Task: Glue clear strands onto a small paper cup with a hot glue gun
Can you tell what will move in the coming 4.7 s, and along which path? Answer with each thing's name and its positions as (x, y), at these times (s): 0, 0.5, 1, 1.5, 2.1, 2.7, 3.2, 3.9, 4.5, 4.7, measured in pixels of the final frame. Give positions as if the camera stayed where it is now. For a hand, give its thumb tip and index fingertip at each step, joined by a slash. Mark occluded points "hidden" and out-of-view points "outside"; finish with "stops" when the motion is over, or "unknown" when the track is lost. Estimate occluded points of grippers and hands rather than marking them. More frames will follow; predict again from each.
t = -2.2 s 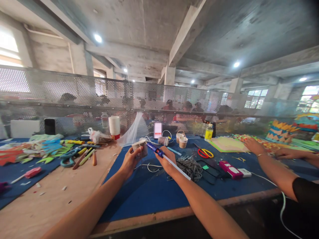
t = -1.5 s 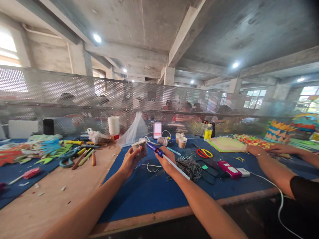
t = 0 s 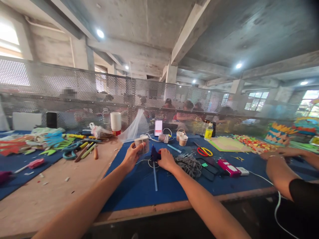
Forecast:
small paper cup: (142, 145) (142, 145) (143, 146) (144, 147) (146, 147) (147, 147) stops
left hand: (146, 143)/(143, 142) (147, 145)/(143, 143) (148, 146)/(142, 144) (149, 146)/(144, 144) (150, 147)/(147, 144) (151, 147)/(149, 144) stops
right hand: (159, 160)/(159, 152) (154, 151)/(152, 150) (147, 150)/(148, 150) (150, 147)/(150, 149) (155, 145)/(153, 149) (157, 143)/(155, 147) stops

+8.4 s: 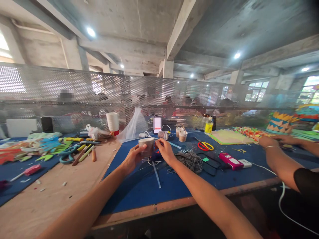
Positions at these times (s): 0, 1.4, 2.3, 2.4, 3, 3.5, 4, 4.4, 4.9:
small paper cup: (147, 147) (143, 145) (142, 144) (142, 143) (139, 143) stops
blue hot glue gun: (154, 157) (154, 157) (152, 156) (152, 155) (159, 137) (158, 144) (157, 144) stops
left hand: (147, 145)/(151, 143) (147, 144)/(145, 144) (145, 143)/(145, 142) stops
right hand: (155, 141)/(156, 145) (150, 147)/(150, 150) (158, 158)/(155, 151) (158, 157)/(156, 150) (158, 141)/(158, 141) (153, 146)/(155, 148) (154, 147)/(156, 149) stops

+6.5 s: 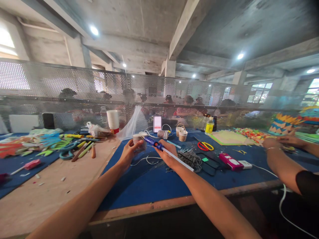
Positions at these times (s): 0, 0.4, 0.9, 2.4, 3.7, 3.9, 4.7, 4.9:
right hand: (154, 147)/(157, 147) (155, 147)/(157, 147) (155, 146)/(157, 146) (156, 145)/(159, 147) (157, 144)/(159, 146) (157, 144)/(159, 146) (162, 149)/(162, 142) (160, 154)/(160, 146)

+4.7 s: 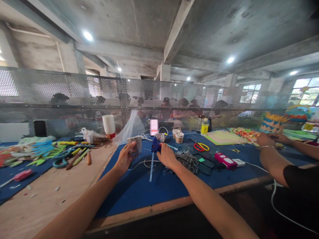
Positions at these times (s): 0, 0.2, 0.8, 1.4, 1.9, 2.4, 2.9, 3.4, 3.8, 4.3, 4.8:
small paper cup: (135, 145) (136, 145) (138, 147) (138, 146) (140, 147) (141, 148) stops
blue hot glue gun: (156, 145) (153, 152) (150, 157) stops
left hand: (136, 143)/(137, 143) (139, 144)/(138, 144) (142, 146)/(139, 144) (142, 146)/(139, 144) (143, 146)/(141, 145) (145, 147)/(145, 145) stops
right hand: (159, 152)/(160, 145) (158, 157)/(158, 150) (148, 152)/(149, 148) (143, 150)/(143, 149) (148, 145)/(148, 147) (149, 144)/(150, 147) stops

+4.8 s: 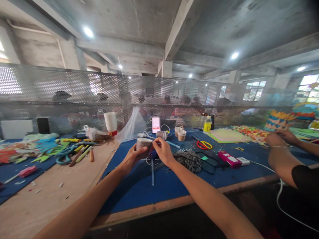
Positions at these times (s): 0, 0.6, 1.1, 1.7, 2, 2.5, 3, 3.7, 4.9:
small paper cup: (144, 146) (144, 146) (144, 146) (144, 146) (145, 147) (144, 146) (143, 144) (145, 144) (134, 144)
left hand: (148, 147)/(149, 142) (148, 147)/(150, 142) (147, 147)/(150, 143) (147, 148)/(150, 143) (147, 148)/(150, 143) (146, 147)/(151, 143) (145, 145)/(151, 144) (147, 146)/(148, 141) (140, 141)/(137, 141)
right hand: (153, 142)/(153, 145) (153, 141)/(153, 145) (153, 142)/(153, 145) (152, 142)/(154, 145) (152, 141)/(154, 145) (152, 140)/(153, 144) (148, 146)/(151, 143) (150, 146)/(152, 143) (158, 150)/(157, 147)

